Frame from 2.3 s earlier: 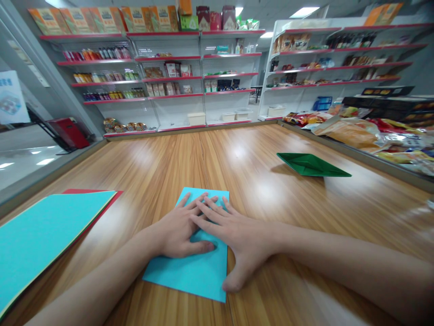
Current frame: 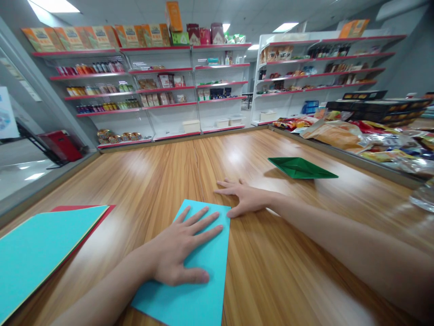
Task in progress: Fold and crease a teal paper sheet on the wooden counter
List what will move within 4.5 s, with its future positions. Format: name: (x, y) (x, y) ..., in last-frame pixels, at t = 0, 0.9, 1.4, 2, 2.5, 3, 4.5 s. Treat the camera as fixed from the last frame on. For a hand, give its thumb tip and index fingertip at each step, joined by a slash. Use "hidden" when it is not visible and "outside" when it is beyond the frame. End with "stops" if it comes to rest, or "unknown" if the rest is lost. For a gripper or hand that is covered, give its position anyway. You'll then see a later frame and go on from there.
folded teal paper sheet: (194, 252) (197, 244) (171, 245) (175, 237) (201, 228) (203, 224) (209, 211)
right hand: (229, 217)/(215, 191) (215, 198)/(220, 197) (206, 243)/(191, 201) (215, 193)/(219, 197) (212, 195)/(212, 206) (221, 187)/(225, 200) (226, 182)/(222, 190)

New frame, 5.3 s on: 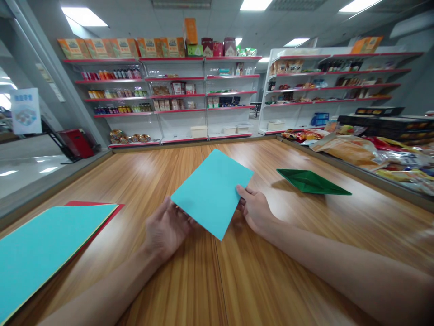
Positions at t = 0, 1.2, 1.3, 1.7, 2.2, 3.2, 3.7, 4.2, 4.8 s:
folded teal paper sheet: (215, 190) (203, 222) (205, 214) (209, 218) (208, 230) (205, 238) (210, 259) (214, 253) (214, 239)
left hand: (178, 196)/(185, 199) (176, 193)/(183, 205) (173, 191)/(180, 197) (171, 189)/(174, 208) (193, 212)/(187, 191) (185, 210)/(186, 203) (198, 209)/(189, 219) (192, 201)/(186, 217) (188, 198)/(189, 213)
right hand: (235, 188)/(234, 188) (228, 196)/(222, 204) (231, 190)/(226, 195) (237, 186)/(235, 199) (231, 199)/(228, 193) (219, 219)/(222, 209) (214, 219)/(224, 220) (217, 212)/(228, 221) (228, 193)/(237, 211)

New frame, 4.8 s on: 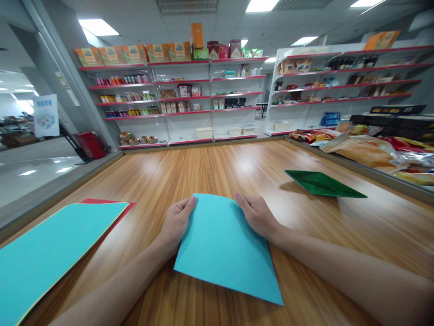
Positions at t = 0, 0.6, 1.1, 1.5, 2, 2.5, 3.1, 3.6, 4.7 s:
folded teal paper sheet: (222, 238) (215, 216) (217, 227) (212, 207) (207, 219) (208, 229) (226, 229) (229, 231) (231, 237)
left hand: (196, 198)/(197, 212) (189, 194)/(191, 211) (192, 195)/(195, 211) (199, 208)/(195, 189) (218, 232)/(219, 208) (208, 219)/(213, 211) (213, 250)/(225, 240) unknown
right hand: (236, 193)/(245, 211) (236, 192)/(232, 208) (236, 193)/(235, 212) (230, 205)/(232, 195) (232, 218)/(219, 195) (224, 247)/(208, 214) (231, 231)/(217, 215) (238, 236)/(218, 228) (236, 253)/(210, 235)

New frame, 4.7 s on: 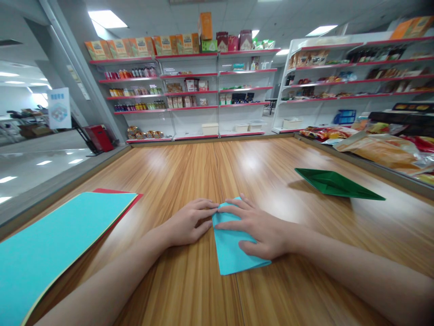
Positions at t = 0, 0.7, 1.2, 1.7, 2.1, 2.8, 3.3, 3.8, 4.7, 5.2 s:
folded teal paper sheet: (237, 233) (236, 233) (236, 233) (237, 232) (242, 236) hidden hidden (241, 237) (242, 237) (251, 237)
left hand: (212, 224)/(225, 214) (208, 218)/(213, 221) (209, 218)/(213, 222) (208, 219)/(214, 222) (212, 224)/(220, 225) (211, 223)/(217, 225) (212, 224)/(217, 225) (212, 224)/(217, 226) (212, 224)/(218, 225) (216, 231)/(220, 235)
right hand: (242, 248)/(217, 229) (243, 249)/(216, 225) (241, 248)/(215, 223) (241, 248)/(216, 224) (238, 244)/(218, 215) unknown

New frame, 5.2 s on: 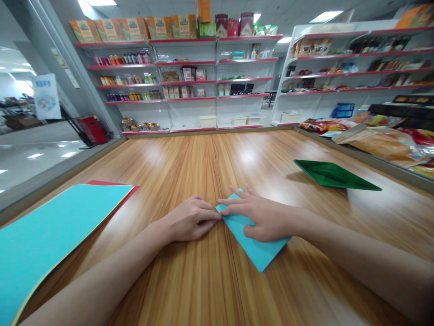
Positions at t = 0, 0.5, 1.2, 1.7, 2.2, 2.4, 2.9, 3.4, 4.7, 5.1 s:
left hand: (215, 221)/(219, 225) (214, 218)/(221, 219) (213, 215)/(218, 216) (213, 215)/(219, 215) (212, 216)/(219, 217) (212, 216)/(220, 216) (213, 214)/(221, 209) (221, 228)/(231, 225) (217, 222)/(222, 220) (217, 222)/(223, 220)
right hand: (248, 229)/(220, 216) (238, 227)/(217, 209) (244, 227)/(218, 209) (246, 228)/(219, 209) (245, 229)/(219, 210) (245, 229)/(218, 210) (235, 220)/(222, 204) (234, 221)/(230, 204) (234, 234)/(226, 205) (235, 235)/(226, 207)

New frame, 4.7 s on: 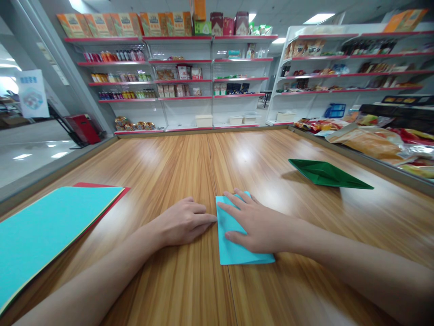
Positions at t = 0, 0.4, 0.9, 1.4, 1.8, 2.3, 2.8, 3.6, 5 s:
folded teal paper sheet: (241, 225) (241, 226) (246, 236) stops
left hand: (210, 224)/(216, 222) (210, 224)/(217, 221) (212, 231)/(219, 231) (213, 233)/(221, 234) (214, 232)/(221, 233) (214, 232)/(220, 234) (212, 233)/(221, 233) (212, 232)/(223, 231) (212, 233)/(223, 235)
right hand: (228, 237)/(219, 207) (229, 237)/(220, 208) (235, 249)/(222, 212) (238, 245)/(225, 215) (238, 246)/(222, 218) (236, 245)/(221, 218) stops

